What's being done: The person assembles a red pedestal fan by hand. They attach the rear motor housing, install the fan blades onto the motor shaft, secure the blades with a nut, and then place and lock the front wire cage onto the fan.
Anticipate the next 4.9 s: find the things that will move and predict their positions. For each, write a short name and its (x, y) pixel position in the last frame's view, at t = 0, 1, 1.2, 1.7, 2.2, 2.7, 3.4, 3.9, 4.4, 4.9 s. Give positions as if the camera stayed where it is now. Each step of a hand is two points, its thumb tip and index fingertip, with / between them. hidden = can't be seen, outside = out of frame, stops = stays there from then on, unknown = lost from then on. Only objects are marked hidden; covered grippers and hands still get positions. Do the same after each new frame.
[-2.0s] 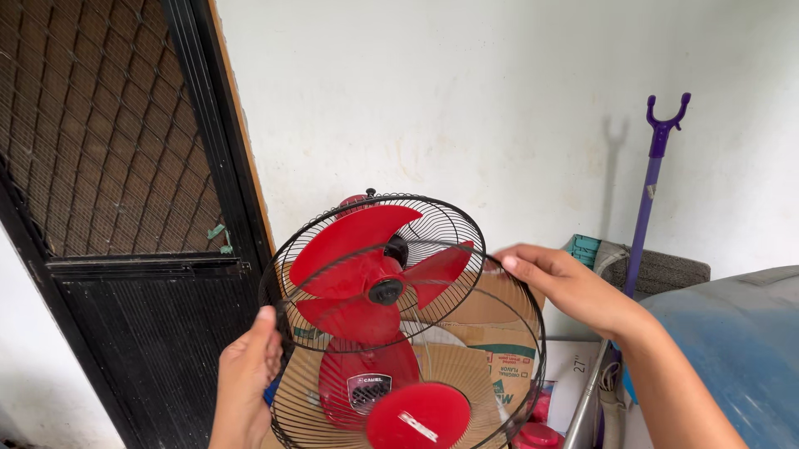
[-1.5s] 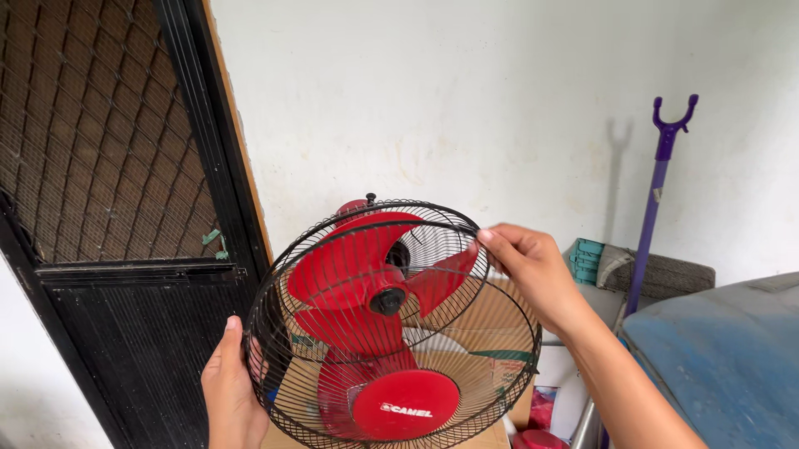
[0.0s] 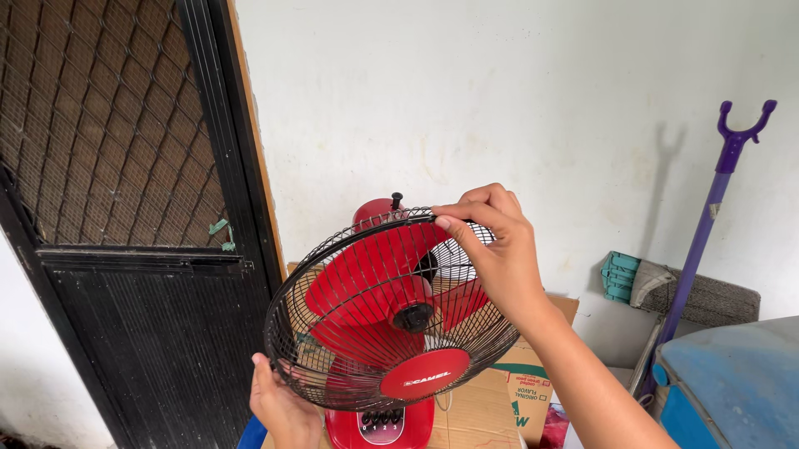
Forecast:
black wire front fan cage with red badge: (397, 314) (403, 305) (403, 304) (403, 304) (405, 302) (405, 303) (412, 304) stops
left hand: (256, 359)/(278, 353) (259, 341)/(280, 336) (261, 340)/(282, 334) (263, 345)/(287, 331) (276, 347)/(282, 335) (283, 349)/(270, 342) (341, 269)/(314, 234) (375, 291)/(328, 234) (370, 281)/(328, 228) (370, 297)/(329, 242)
right hand: (441, 222)/(437, 211) (547, 283)/(522, 282) (544, 284)/(524, 281) (545, 282)/(523, 281) (545, 283)/(522, 284) (546, 284)/(524, 285) (553, 288)/(527, 284) (537, 297)/(544, 272) (528, 291)/(532, 259) (550, 297)/(543, 264)

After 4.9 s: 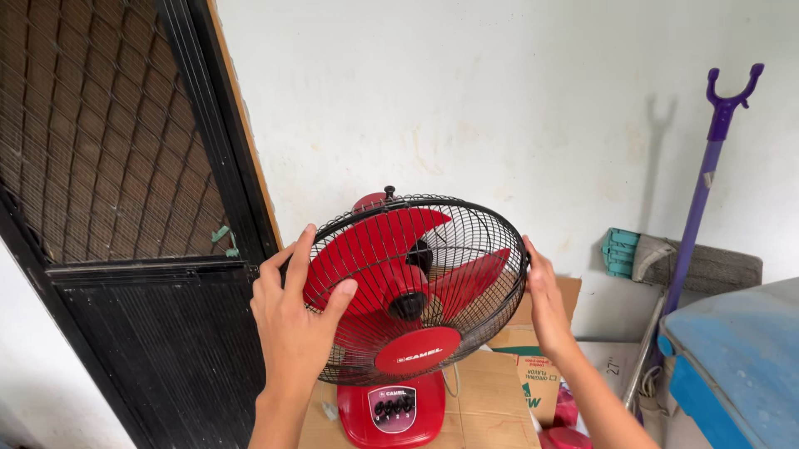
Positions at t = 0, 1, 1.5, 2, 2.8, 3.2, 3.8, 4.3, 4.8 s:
black wire front fan cage with red badge: (399, 293) (410, 291) (407, 288) (405, 282) stops
left hand: (356, 287)/(312, 236) (439, 232)/(418, 186) (434, 210)/(410, 175) (437, 205)/(412, 174) (437, 206)/(414, 176) (438, 203)/(414, 173) (437, 207)/(412, 177) stops
right hand: (536, 274)/(530, 243) (460, 336)/(435, 325) (466, 353)/(440, 321) (454, 340)/(432, 324) (468, 343)/(426, 336) (481, 347)/(427, 347) (437, 364)/(428, 359) (439, 368)/(428, 361) (437, 356)/(429, 357)

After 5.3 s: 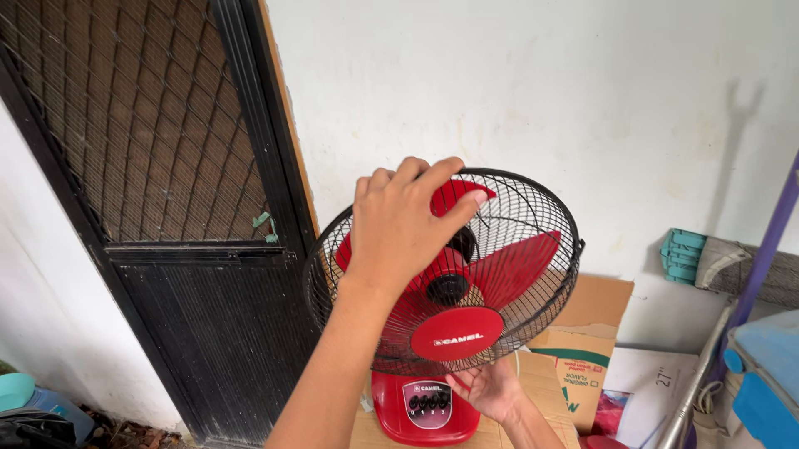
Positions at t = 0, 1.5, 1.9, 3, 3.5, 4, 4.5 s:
black wire front fan cage with red badge: (443, 273) (441, 280) (438, 279) (434, 283) (437, 278) (425, 274) (425, 274)
left hand: (478, 197)/(453, 166) (463, 190)/(454, 171) (463, 192)/(453, 174) (455, 198)/(448, 182) (466, 198)/(454, 174) (448, 248)/(431, 187) (435, 320)/(418, 250)
right hand: (487, 338)/(457, 345) (483, 362)/(457, 358) (477, 354)/(457, 354) (511, 341)/(457, 348) (512, 338)/(475, 339) (508, 280)/(575, 233) (491, 308)/(514, 230)

